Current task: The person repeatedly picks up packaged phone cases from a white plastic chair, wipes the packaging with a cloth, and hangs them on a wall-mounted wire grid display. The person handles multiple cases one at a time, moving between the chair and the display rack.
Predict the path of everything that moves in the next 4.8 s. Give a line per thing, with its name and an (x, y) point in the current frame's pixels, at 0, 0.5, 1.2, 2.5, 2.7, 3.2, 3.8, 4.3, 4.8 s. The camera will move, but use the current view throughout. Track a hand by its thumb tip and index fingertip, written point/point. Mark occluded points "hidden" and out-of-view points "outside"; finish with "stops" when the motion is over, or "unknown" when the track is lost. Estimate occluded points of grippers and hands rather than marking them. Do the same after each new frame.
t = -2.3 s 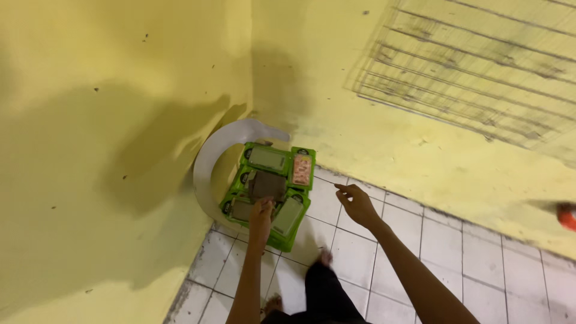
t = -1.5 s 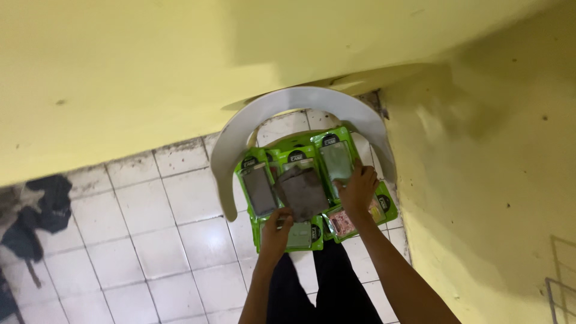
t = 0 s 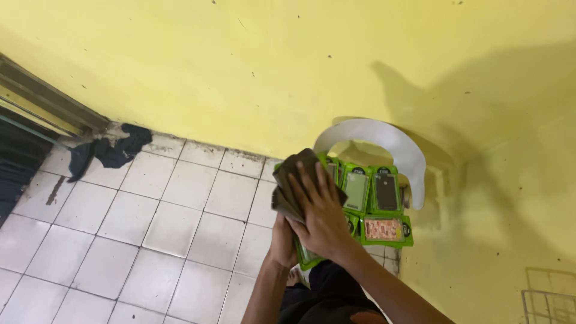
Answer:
dark grey-brown wiping cloth: (301, 183) (352, 214) (303, 199) (340, 202) (335, 200) (386, 246) stops
pale clear phone case in green package: (304, 243) (289, 217) (305, 209) (298, 232) (295, 230) (291, 251) outside (8, 310) outside
left hand: (285, 201)/(304, 187) (271, 210)/(288, 200) (277, 207)/(295, 179) (292, 226)/(291, 224) (286, 229)/(288, 227) (284, 246)/(281, 242) outside outside outside
right hand: (284, 211)/(290, 171) (360, 225)/(350, 237) (290, 219)/(281, 189) (344, 198)/(343, 199) (343, 200)/(344, 200) (309, 215)/(304, 219) (119, 321)/(111, 319) outside outside

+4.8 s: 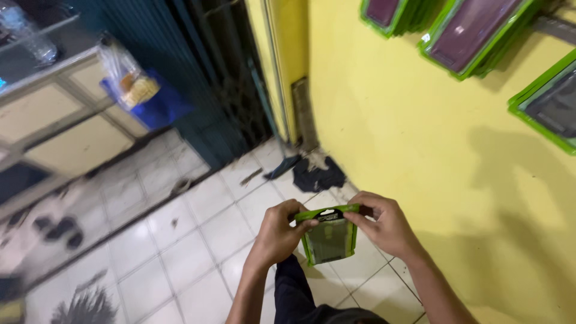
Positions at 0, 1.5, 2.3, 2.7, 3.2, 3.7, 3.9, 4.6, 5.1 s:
pale clear phone case in green package: (328, 235) outside outside outside hidden hidden hidden hidden hidden
left hand: (316, 221)/(307, 220) outside outside (504, 130)/(523, 132) outside outside outside outside outside
right hand: (345, 216)/(344, 211) outside outside (554, 193)/outside outside outside outside outside outside

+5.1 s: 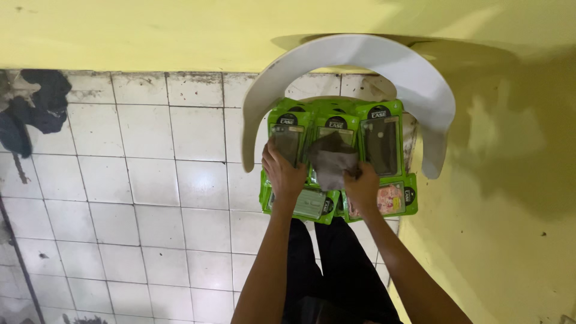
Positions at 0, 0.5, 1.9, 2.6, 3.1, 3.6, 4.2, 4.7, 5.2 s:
dark grey-brown wiping cloth: (332, 163) (362, 234) outside outside outside outside (309, 234) (309, 183) (319, 232)
smoky grey phone case in green package: (286, 142) (294, 234) outside (189, 284) (249, 309) (227, 275) (256, 228) (255, 245) (222, 312)
left hand: (300, 161)/(270, 135) (276, 246)/(298, 229) outside outside/(191, 251) (219, 313)/(243, 273) (189, 284)/(233, 265) (221, 225)/(244, 212) (222, 242)/(246, 228) outside/(204, 294)
right hand: (345, 174)/(349, 169) (377, 251)/(373, 221) outside/(329, 319) outside outside outside (320, 219)/(315, 215) (323, 183)/(330, 169) (229, 289)/(231, 283)

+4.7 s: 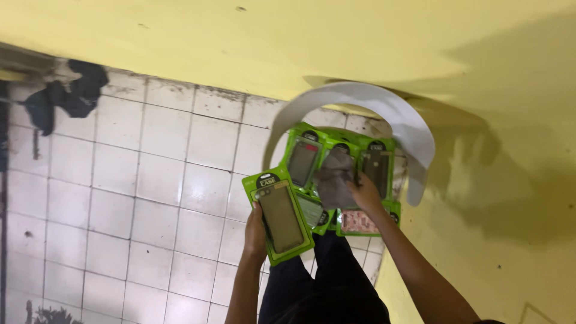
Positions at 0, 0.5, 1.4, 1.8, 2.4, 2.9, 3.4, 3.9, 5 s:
dark grey-brown wiping cloth: (336, 178) (363, 224) stops
smoky grey phone case in green package: (279, 216) (246, 258) outside outside outside hidden hidden hidden hidden
left hand: (254, 203)/(275, 200) (209, 255)/(236, 237) outside outside unknown
right hand: (347, 183)/(355, 173) (263, 234)/(260, 234) outside outside unknown

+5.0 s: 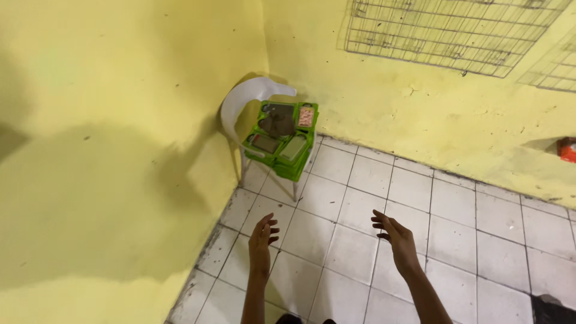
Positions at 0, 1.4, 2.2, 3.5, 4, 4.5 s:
dark grey-brown wiping cloth: (278, 121) (258, 115) (280, 101) (389, 91) (425, 122) (399, 111)
pale clear phone case in green package: (293, 148) (293, 148) hidden (374, 137) (401, 170) (373, 153)
left hand: (267, 225)/(273, 215) (286, 151)/(267, 153) (290, 154)/(281, 151) (387, 152)/(363, 135) (420, 167)/(383, 167) (382, 146)/(360, 155)
right hand: (385, 219)/(375, 212) (278, 133)/(271, 122) (286, 102)/(283, 104) (399, 94)/(370, 94) (415, 134)/(403, 148) (402, 119)/(384, 130)

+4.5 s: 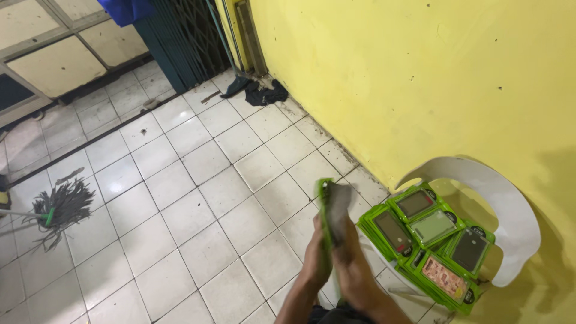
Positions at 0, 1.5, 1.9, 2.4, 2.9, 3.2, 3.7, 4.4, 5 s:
dark grey-brown wiping cloth: (337, 212) (409, 224) (412, 213) (440, 200) hidden hidden hidden hidden hidden
pale clear phone case in green package: (324, 225) (358, 206) (374, 198) (362, 178) (290, 156) (249, 126) (201, 54) outside outside
left hand: (323, 227)/(328, 210) (353, 198)/(351, 201) (369, 194)/(365, 196) (362, 182)/(355, 177) (283, 145)/(265, 123) (234, 107)/(233, 103) (190, 62)/(188, 57) outside outside
right hand: (336, 250)/(335, 222) (406, 225)/(404, 226) (413, 223)/(416, 223) (394, 196)/(387, 194) (302, 153)/(303, 163) (263, 124)/(261, 129) (213, 58)/(203, 53) outside outside

